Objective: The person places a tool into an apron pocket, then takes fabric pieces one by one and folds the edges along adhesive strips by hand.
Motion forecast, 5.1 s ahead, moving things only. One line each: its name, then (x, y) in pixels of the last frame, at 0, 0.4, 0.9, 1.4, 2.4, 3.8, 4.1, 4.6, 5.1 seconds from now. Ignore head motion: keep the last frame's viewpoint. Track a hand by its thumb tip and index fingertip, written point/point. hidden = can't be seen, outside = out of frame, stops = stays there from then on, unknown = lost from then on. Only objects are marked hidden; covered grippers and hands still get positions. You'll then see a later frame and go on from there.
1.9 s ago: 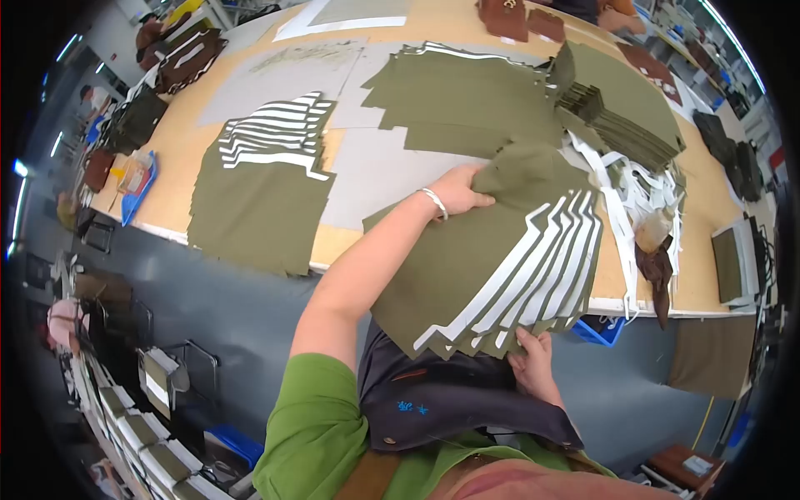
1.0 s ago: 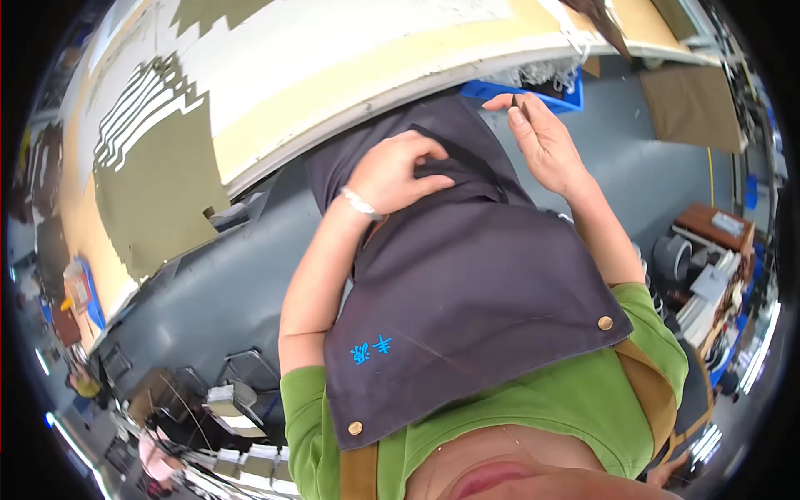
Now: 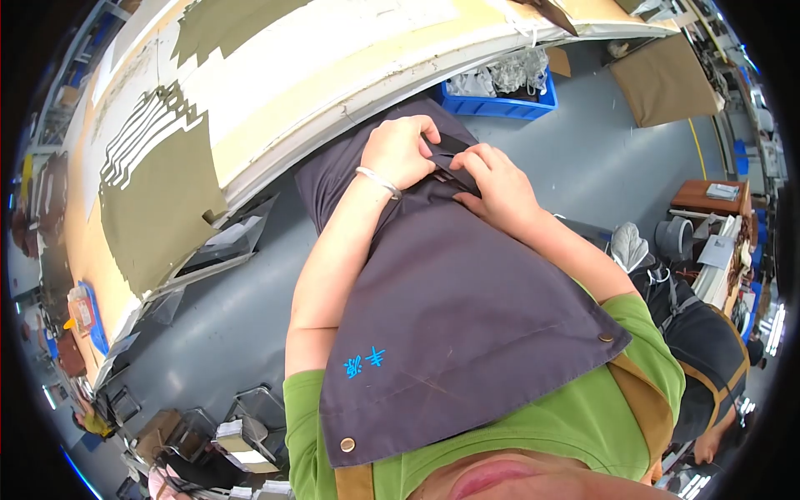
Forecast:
olive fabric piece with white adhesive strip: (159, 204) (159, 204) (160, 206) (165, 186) (330, 73) (326, 70) (329, 73) (334, 76) (339, 77)
left hand: (427, 165)/(431, 146) (441, 166)/(440, 151) (211, 173)/(204, 172) (208, 157)/(206, 160) (280, 72)/(277, 65) (280, 84)/(282, 63) (277, 84)/(279, 61) (280, 79)/(284, 53) (279, 82)/(285, 49)
right hand: (461, 198)/(455, 169) (466, 171)/(451, 142) (441, 138)/(423, 113) (230, 131)/(237, 133) (298, 58)/(289, 54) (307, 44)/(293, 37) (310, 50)/(300, 49) stops

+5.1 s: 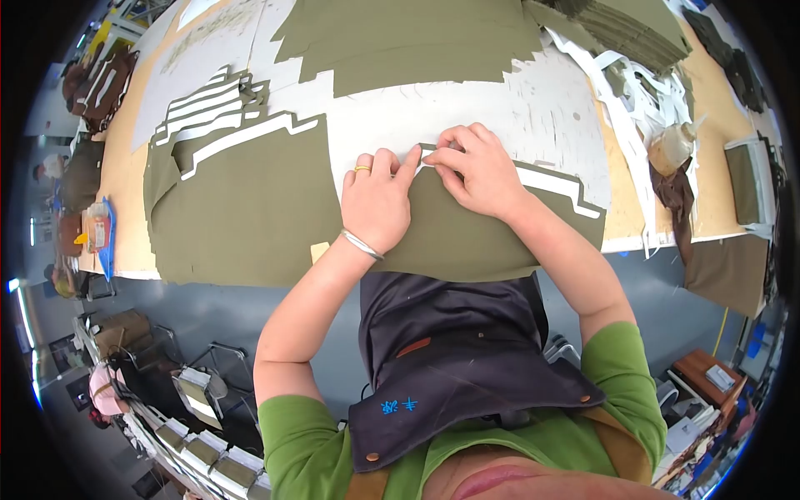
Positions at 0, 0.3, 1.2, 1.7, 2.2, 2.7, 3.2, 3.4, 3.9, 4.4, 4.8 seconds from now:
olive fabric piece with white adhesive strip: (460, 227) (460, 226) (459, 221) (456, 225) (463, 215) (466, 216) (464, 215) (463, 214) (467, 205) (458, 210) (459, 211)
left hand: (391, 189)/(416, 149) (391, 189)/(414, 146) (411, 156)/(420, 145) (392, 171)/(412, 157) (401, 179)/(427, 149) (411, 182)/(414, 151) (540, 216)/(557, 205) (538, 209)/(554, 199) (541, 195)/(557, 185) (535, 198)/(549, 184) (547, 180)/(562, 168)

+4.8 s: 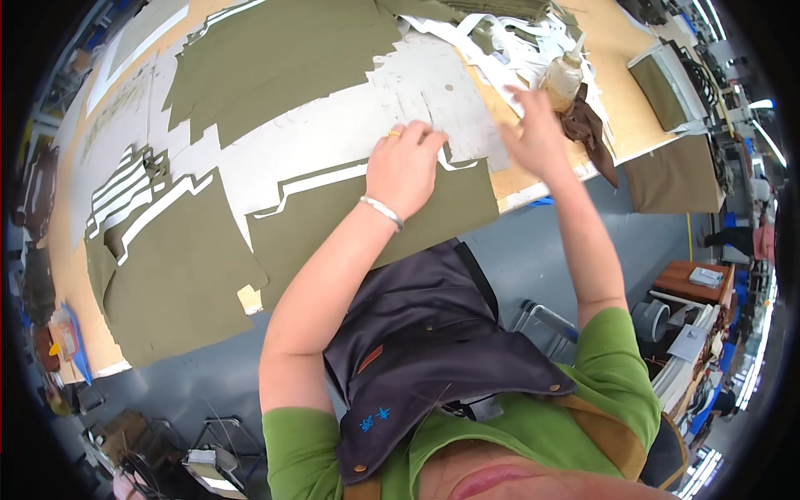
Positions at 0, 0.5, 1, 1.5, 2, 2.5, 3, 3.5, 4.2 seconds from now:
olive fabric piece with white adhesive strip: (354, 216) (378, 211) (372, 214) (358, 213) (353, 212) (344, 215) (376, 218) (386, 219) (348, 211)
left hand: (430, 158)/(441, 141) (433, 142)/(438, 143) (419, 151)/(430, 142) (419, 175)/(431, 158) (418, 177)/(429, 161) (416, 176)/(426, 161) (406, 155)/(412, 146) (401, 162)/(417, 151) (263, 195)/(264, 187)
right hand: (504, 125)/(502, 97) (459, 168)/(457, 161) (455, 179)/(451, 164) (455, 182)/(449, 156) (449, 177)/(446, 146) (445, 177)/(439, 143) (442, 157)/(436, 140) (444, 159)/(435, 152) (468, 140)/(446, 127)

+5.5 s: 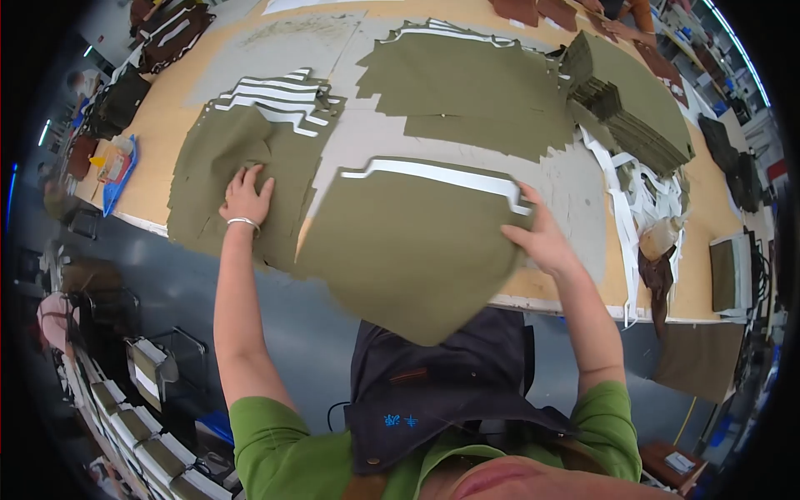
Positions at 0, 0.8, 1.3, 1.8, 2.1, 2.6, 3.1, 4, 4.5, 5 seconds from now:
olive fabric piece with white adhesive strip: (450, 77) (450, 77) (450, 77) (456, 71) (454, 70) (470, 80) stops
olive fabric piece with white adhesive strip: (419, 244) (504, 263) (501, 260) (501, 260) (501, 260) (501, 260) (494, 266) (499, 265) stops
left hand: (270, 183)/(259, 167) (435, 125)/(440, 117) (430, 117)/(427, 114) (429, 110)/(425, 109) (427, 113)/(428, 110) (443, 122)/(443, 111) (465, 211)/(469, 204) (461, 221)/(479, 209) (458, 228)/(482, 213) (464, 224)/(489, 208)
right hand: (503, 228)/(511, 183) (490, 235)/(488, 220) (463, 146)/(462, 139) (438, 114)/(443, 112) (435, 110)/(439, 111) (427, 266)/(424, 255) (489, 219)/(487, 207) (496, 208)/(497, 200) (509, 216)/(505, 206) (510, 222)/(504, 212)

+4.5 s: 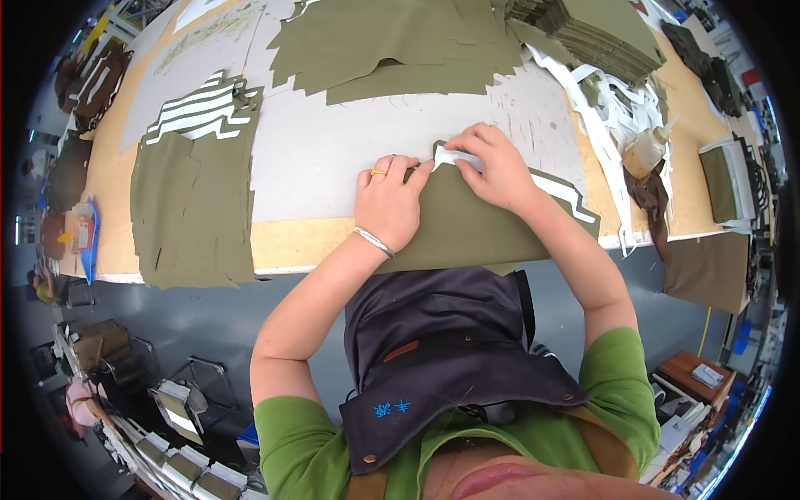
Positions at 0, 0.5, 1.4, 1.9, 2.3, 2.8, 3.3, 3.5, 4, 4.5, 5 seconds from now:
olive fabric piece with white adhesive strip: (465, 220) (470, 222) (471, 225) (470, 222) (469, 221) (456, 217) (460, 215) (464, 216) (432, 216) (427, 216) (426, 213)
left hand: (406, 189)/(429, 166) (412, 184)/(436, 158) (418, 175)/(436, 145) (438, 154)/(444, 139) (438, 158)/(441, 148) (405, 160)/(416, 141) (402, 168)/(420, 140) (459, 177)/(476, 155) (470, 190)/(491, 177) (485, 177)/(504, 160) (488, 190)/(512, 176)

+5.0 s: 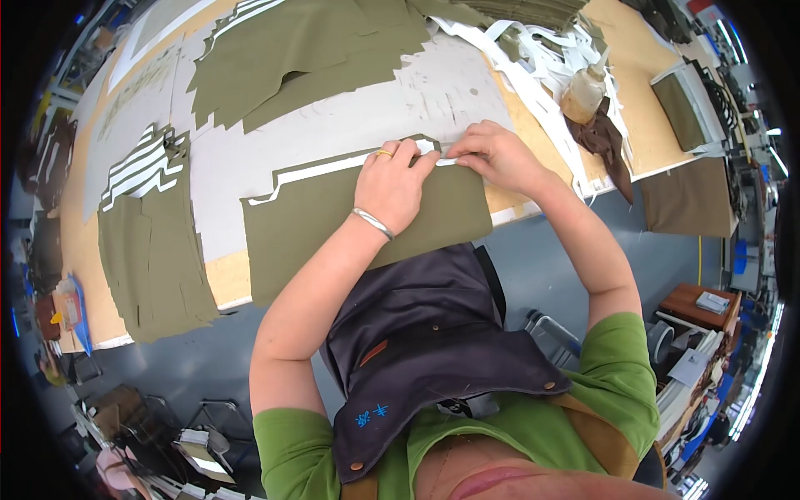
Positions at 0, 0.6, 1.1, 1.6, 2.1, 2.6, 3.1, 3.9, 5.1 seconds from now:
left hand: (412, 176)/(434, 155) (408, 164)/(420, 152) (414, 141)/(421, 130) (412, 172)/(423, 154) (413, 169)/(419, 154) (411, 168)/(418, 154) (397, 147)/(404, 137) (362, 164)/(375, 149) (269, 221)/(273, 218)
right hand: (463, 162)/(455, 157) (455, 159)/(445, 150) (440, 167)/(443, 147) (443, 173)/(440, 159) (443, 175)/(433, 149) (440, 172)/(430, 136) (433, 145)/(428, 131) (436, 150)/(431, 145) (462, 163)/(441, 151)

